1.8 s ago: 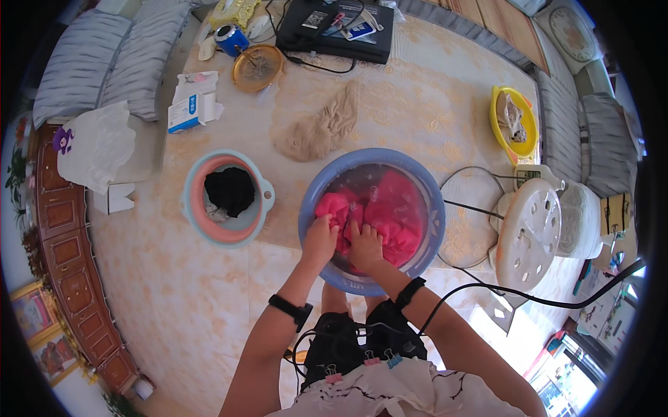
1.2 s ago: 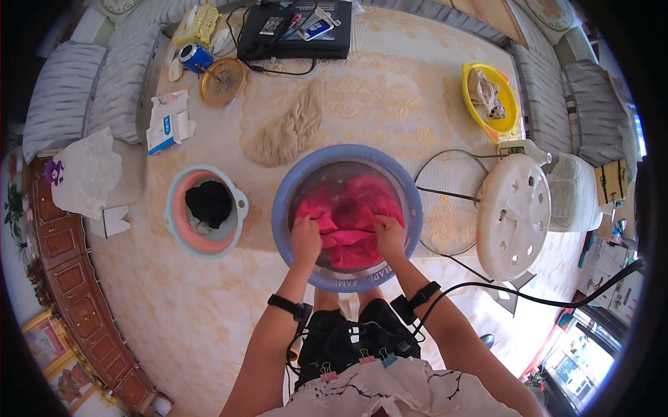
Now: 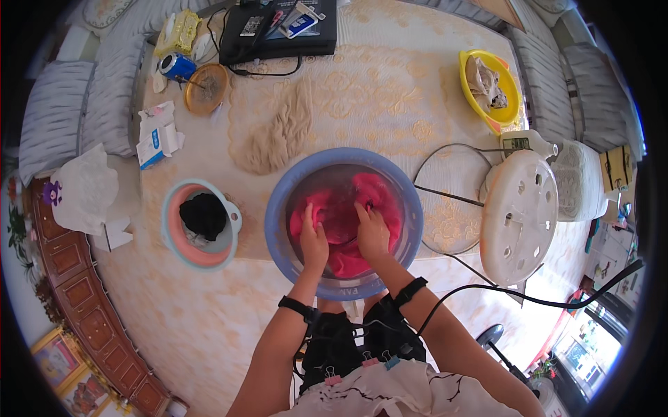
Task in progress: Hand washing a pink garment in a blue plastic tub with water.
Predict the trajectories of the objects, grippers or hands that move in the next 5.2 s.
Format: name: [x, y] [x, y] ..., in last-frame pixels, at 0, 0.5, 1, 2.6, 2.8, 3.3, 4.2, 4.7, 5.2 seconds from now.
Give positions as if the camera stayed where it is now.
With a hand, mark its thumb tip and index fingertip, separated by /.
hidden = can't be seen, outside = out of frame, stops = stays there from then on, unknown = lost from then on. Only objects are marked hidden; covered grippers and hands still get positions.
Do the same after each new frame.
pink garment: [345, 223] [352, 223] [347, 224] [348, 227] [346, 228] [348, 223] [352, 272] [511, 229] [522, 217]
blue plastic tub: [343, 223] [343, 223] [343, 223] [343, 223] [343, 223] [341, 224] [343, 273] [509, 227] [518, 210]
left hand: [325, 223]/[311, 203] [333, 220]/[338, 211] [333, 220]/[311, 205] [328, 221]/[319, 209] [322, 227]/[317, 210] [297, 240]/[282, 223] [234, 261]/[224, 241] [388, 189]/[382, 163] [447, 182]/[437, 160]
right hand: [365, 221]/[358, 206] [316, 251]/[324, 253] [354, 213]/[364, 202] [357, 223]/[360, 208] [357, 223]/[350, 207] [399, 218]/[407, 199] [437, 249]/[445, 235] [569, 208]/[565, 202] [560, 210]/[562, 200]

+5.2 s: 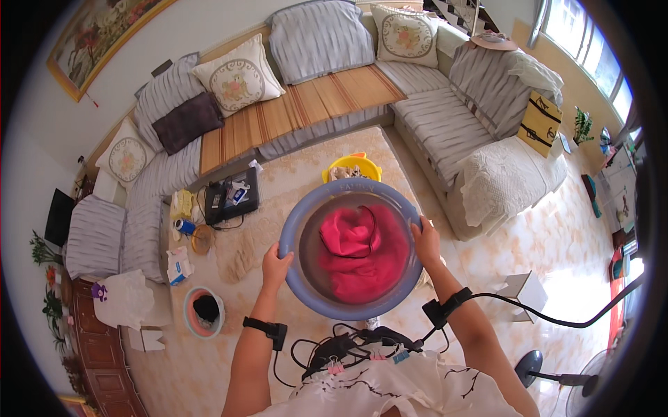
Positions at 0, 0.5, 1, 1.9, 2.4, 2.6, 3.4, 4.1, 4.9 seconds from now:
left hand: [291, 253]/[286, 245] [322, 245]/[319, 236] [272, 239]/[267, 229] [323, 246]/[314, 231] [326, 265]/[323, 255] [315, 261]/[314, 253] outside/[301, 415] outside outside
right hand: [413, 225]/[420, 217] [383, 241]/[376, 234] [374, 269]/[362, 255] outside [402, 310]/[385, 309] [390, 311]/[378, 310] [359, 387]/[351, 379] [353, 397]/[360, 384] outside

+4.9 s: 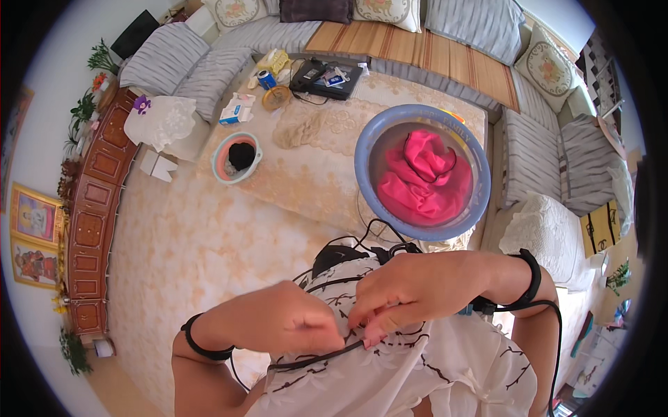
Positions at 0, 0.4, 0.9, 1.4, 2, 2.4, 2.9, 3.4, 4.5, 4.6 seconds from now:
left hand: [337, 343]/[333, 337] [340, 342]/[347, 328] [348, 343]/[332, 326] [335, 328]/[345, 285] [330, 325]/[342, 306] [342, 329]/[360, 300] [340, 305]/[354, 270] [337, 302]/[347, 254] [386, 141]/[384, 140] [400, 159]/[399, 149]
right hand: [378, 343]/[365, 324] [392, 333]/[384, 317] [378, 313]/[383, 301] [363, 317]/[373, 300] [371, 313]/[370, 299] [373, 311]/[374, 297] [366, 290]/[374, 291] [379, 307]/[383, 295] [436, 176]/[432, 153] [430, 187]/[424, 165]

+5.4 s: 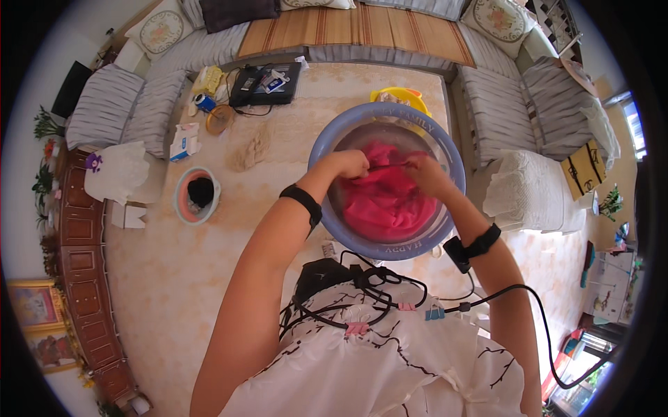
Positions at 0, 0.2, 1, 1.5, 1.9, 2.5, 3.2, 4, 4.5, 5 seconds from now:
pink garment: [388, 192] [395, 184] [387, 188] [382, 197] [395, 183] [399, 194] [378, 185] [412, 189] [391, 184] [422, 159]
left hand: [365, 177]/[362, 175] [364, 128]/[369, 133] [374, 186]/[373, 154] [367, 167]/[357, 152] [360, 144]/[358, 143] [378, 150]/[383, 152] [364, 207]/[364, 176] [394, 167]/[390, 145] [366, 149]/[363, 149] [390, 108]/[386, 106]
right hand: [404, 173]/[402, 169] [399, 143]/[399, 143] [389, 183]/[390, 158] [381, 175]/[386, 156] [350, 175]/[355, 171] [401, 139]/[399, 151] [367, 200]/[369, 175] [381, 140]/[377, 138] [389, 182]/[385, 170] [473, 130]/[465, 120]

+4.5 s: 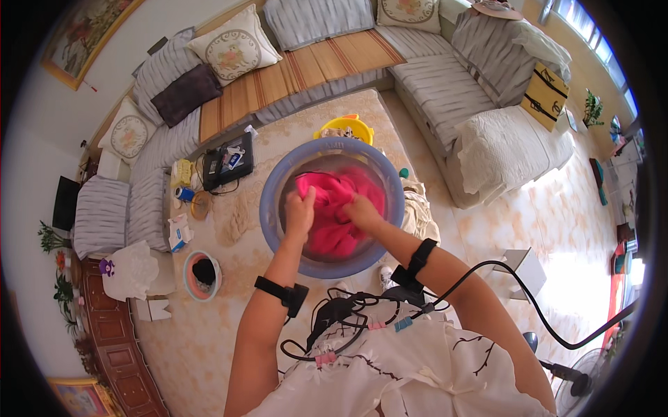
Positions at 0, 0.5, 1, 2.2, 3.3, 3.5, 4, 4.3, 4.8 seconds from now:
pink garment: [336, 212] [339, 177] [316, 94] [346, 202] [342, 190] [341, 195] [341, 211] stops
left hand: [311, 190]/[311, 191] [304, 151]/[304, 150] outside/[231, 2] [335, 203]/[337, 202] [278, 148]/[280, 140] [289, 172]/[290, 162] [315, 216]/[316, 206] [319, 224]/[320, 221] [315, 205]/[316, 198]
right hand: [342, 210]/[335, 201] [374, 134]/[366, 128] outside [349, 170]/[342, 169] [399, 134]/[395, 134] [374, 151]/[372, 152] [334, 217]/[341, 191] [332, 230]/[335, 204] [347, 190]/[348, 186]

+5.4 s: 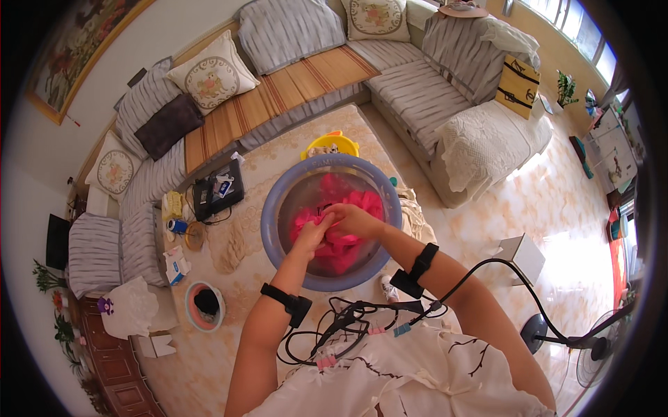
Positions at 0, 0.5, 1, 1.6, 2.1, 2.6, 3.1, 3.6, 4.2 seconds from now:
pink garment: [338, 226] [326, 226] [332, 218] [323, 225] [322, 210] [323, 222] [326, 229] [339, 230] [337, 226]
left hand: [327, 212]/[329, 221] [289, 201]/[294, 201] [312, 223]/[302, 205] [304, 218]/[301, 201] [284, 215]/[283, 207] [333, 218]/[328, 209] [331, 247]/[318, 224] [326, 233]/[320, 226] [317, 232]/[311, 231]
right hand: [339, 225]/[326, 213] [355, 207]/[352, 202] [346, 169]/[347, 169] [351, 228]/[354, 225] [353, 148]/[352, 150] [360, 198]/[356, 191] [357, 238]/[333, 223] [357, 220]/[352, 208] [350, 182]/[347, 178]

